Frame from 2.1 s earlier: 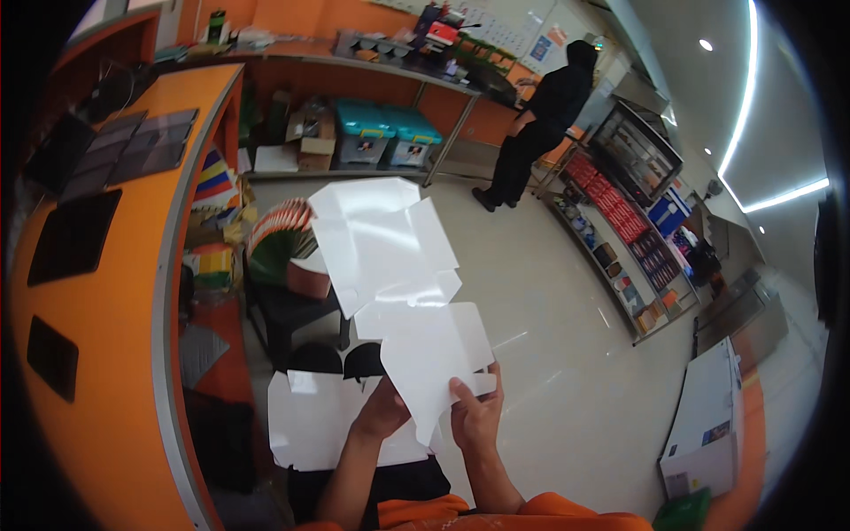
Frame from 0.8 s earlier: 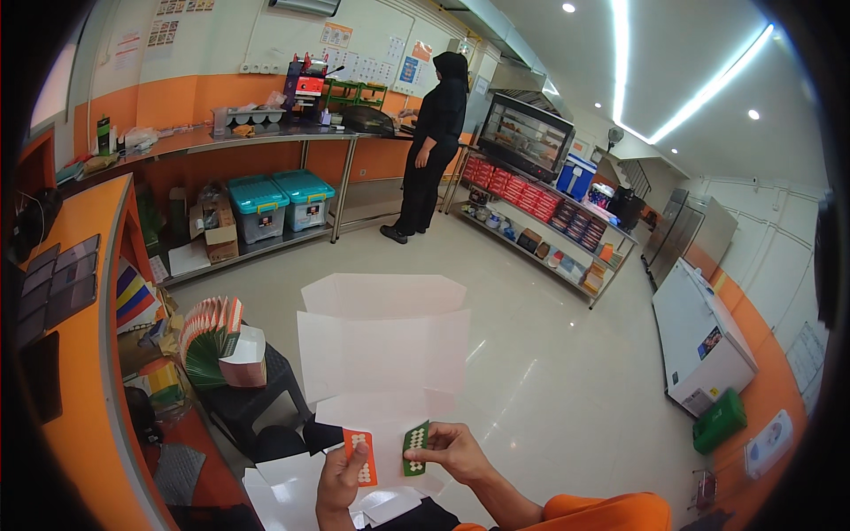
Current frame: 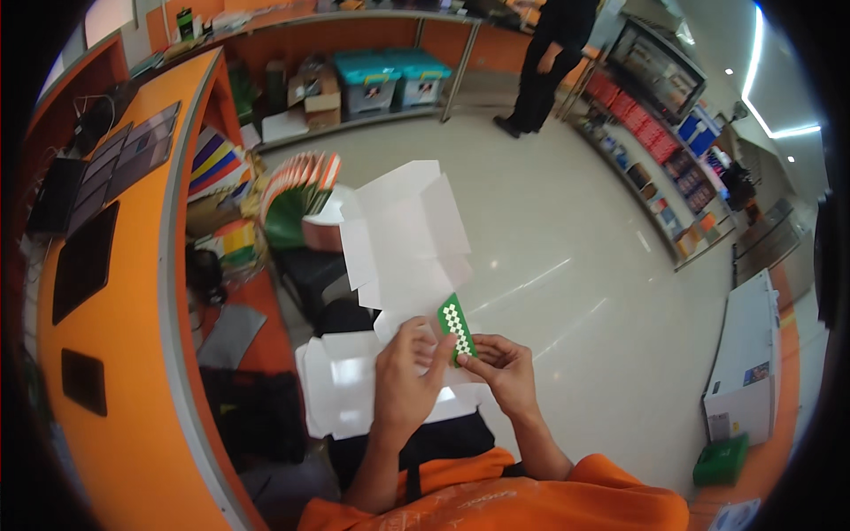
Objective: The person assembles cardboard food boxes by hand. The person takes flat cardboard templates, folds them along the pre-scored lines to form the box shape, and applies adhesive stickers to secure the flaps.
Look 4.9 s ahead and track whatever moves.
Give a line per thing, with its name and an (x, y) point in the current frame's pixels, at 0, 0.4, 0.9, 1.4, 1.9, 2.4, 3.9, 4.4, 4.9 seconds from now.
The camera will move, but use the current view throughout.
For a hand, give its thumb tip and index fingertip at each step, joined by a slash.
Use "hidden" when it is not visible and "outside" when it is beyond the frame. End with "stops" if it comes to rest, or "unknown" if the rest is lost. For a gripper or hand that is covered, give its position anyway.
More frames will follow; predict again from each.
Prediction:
white cardboard food box template with green and orange print: (418, 285) (396, 318) (392, 308) (387, 305) (384, 318) (403, 322) (396, 316) (382, 319) (385, 324)
left hand: (444, 340)/(425, 326) (409, 329)/(410, 330) (408, 327)/(405, 322) (396, 332)/(406, 323) (430, 344)/(429, 339) (467, 394)/(439, 342) (422, 379)/(424, 361) (427, 382)/(431, 366) (429, 381)/(433, 368)
right hand: (461, 359)/(463, 337) (452, 385)/(453, 356) (445, 388)/(445, 363) (454, 394)/(455, 374) (454, 372)/(463, 353) (455, 352)/(452, 348) (437, 367)/(434, 369) (438, 372)/(434, 372) (436, 378)/(433, 376)

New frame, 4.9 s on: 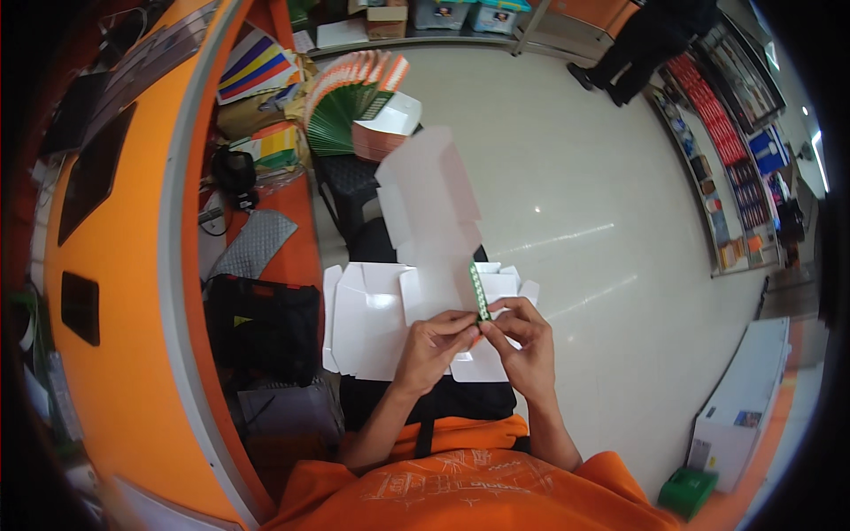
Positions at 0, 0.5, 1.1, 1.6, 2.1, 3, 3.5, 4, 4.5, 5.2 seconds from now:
white cardboard food box template with green and orange print: (438, 255) (441, 250) (445, 246) (447, 247) (438, 250) (459, 238) (455, 238) (465, 247) (468, 253) (480, 256)
left hand: (473, 330)/(481, 315) (487, 339)/(499, 322) (504, 343)/(503, 314) (452, 305)/(444, 281) (444, 298)/(443, 277) (450, 321)/(444, 303) (455, 320)/(454, 307) (457, 320)/(458, 312) (463, 321)/(460, 307) (466, 323)/(459, 314)
right hand: (482, 328)/(480, 325) (497, 339)/(496, 333) (513, 319)/(514, 308) (521, 312)/(524, 294) (488, 329)/(488, 321) (476, 327)/(478, 328) (487, 314)/(488, 319) (467, 318)/(466, 317) (474, 321)/(471, 317) (477, 323)/(475, 324)

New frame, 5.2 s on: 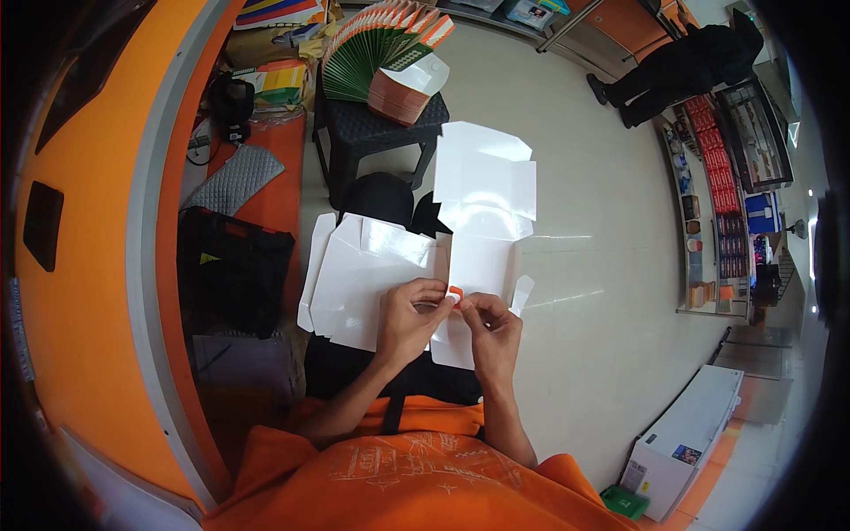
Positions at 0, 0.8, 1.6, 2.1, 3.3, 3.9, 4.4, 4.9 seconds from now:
white cardboard food box template with green and orange print: (482, 235) (496, 229) (510, 221) (523, 225) (507, 229) (506, 228) (473, 219) (505, 229)
left hand: (455, 301)/(448, 290) (455, 299)/(450, 289) (459, 300)/(458, 288) (467, 300)/(463, 280) (452, 312)/(456, 275) (453, 308)/(450, 270) (421, 286)/(410, 254) (437, 287)/(436, 270)
right hand: (465, 303)/(462, 304) (465, 299)/(459, 299) (472, 298)/(465, 292) (466, 294)/(461, 293) (465, 300)/(462, 299) (457, 302)/(460, 296) (477, 301)/(521, 262) (451, 288)/(451, 281)

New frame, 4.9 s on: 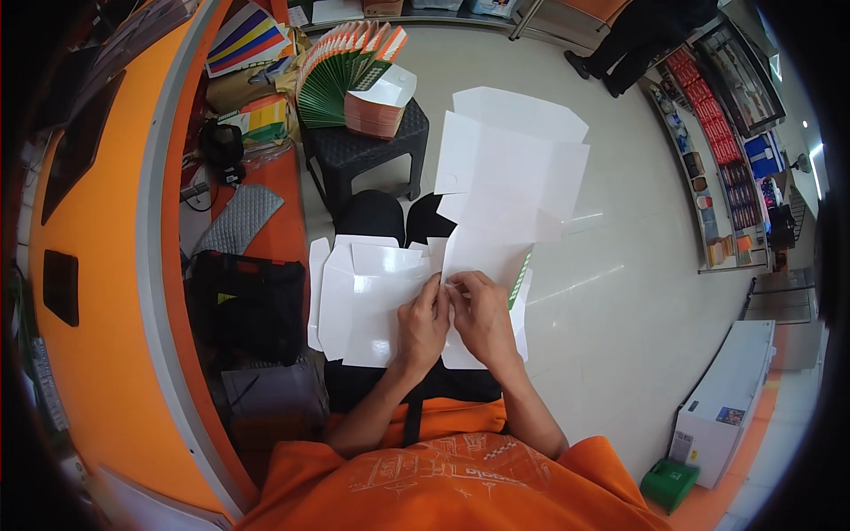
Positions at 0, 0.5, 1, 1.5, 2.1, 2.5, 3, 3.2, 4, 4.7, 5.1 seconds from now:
white cardboard food box template with green and orange print: (498, 223) (485, 221) (504, 227) (501, 218) (465, 248) (467, 255) (447, 250) (462, 253) (483, 291) (477, 322) (478, 298)
left hand: (441, 291)/(438, 274) (442, 289)/(435, 272) (450, 289)/(443, 275) (432, 275)/(441, 249) (442, 278)/(456, 268) (455, 287)/(465, 276) (435, 269)/(446, 253) (441, 299)/(450, 259) (322, 300)/(393, 241) (470, 335)/(461, 262) (441, 288)/(445, 277)
right hand: (454, 290)/(453, 282) (471, 298)/(475, 283) (487, 294)/(494, 279) (513, 286)/(534, 253) (498, 313)/(513, 273) (497, 296)/(506, 263) (524, 315)/(550, 253) (527, 312)/(537, 274) (583, 310)/(569, 284) (509, 315)/(500, 279) (532, 308)/(587, 231)

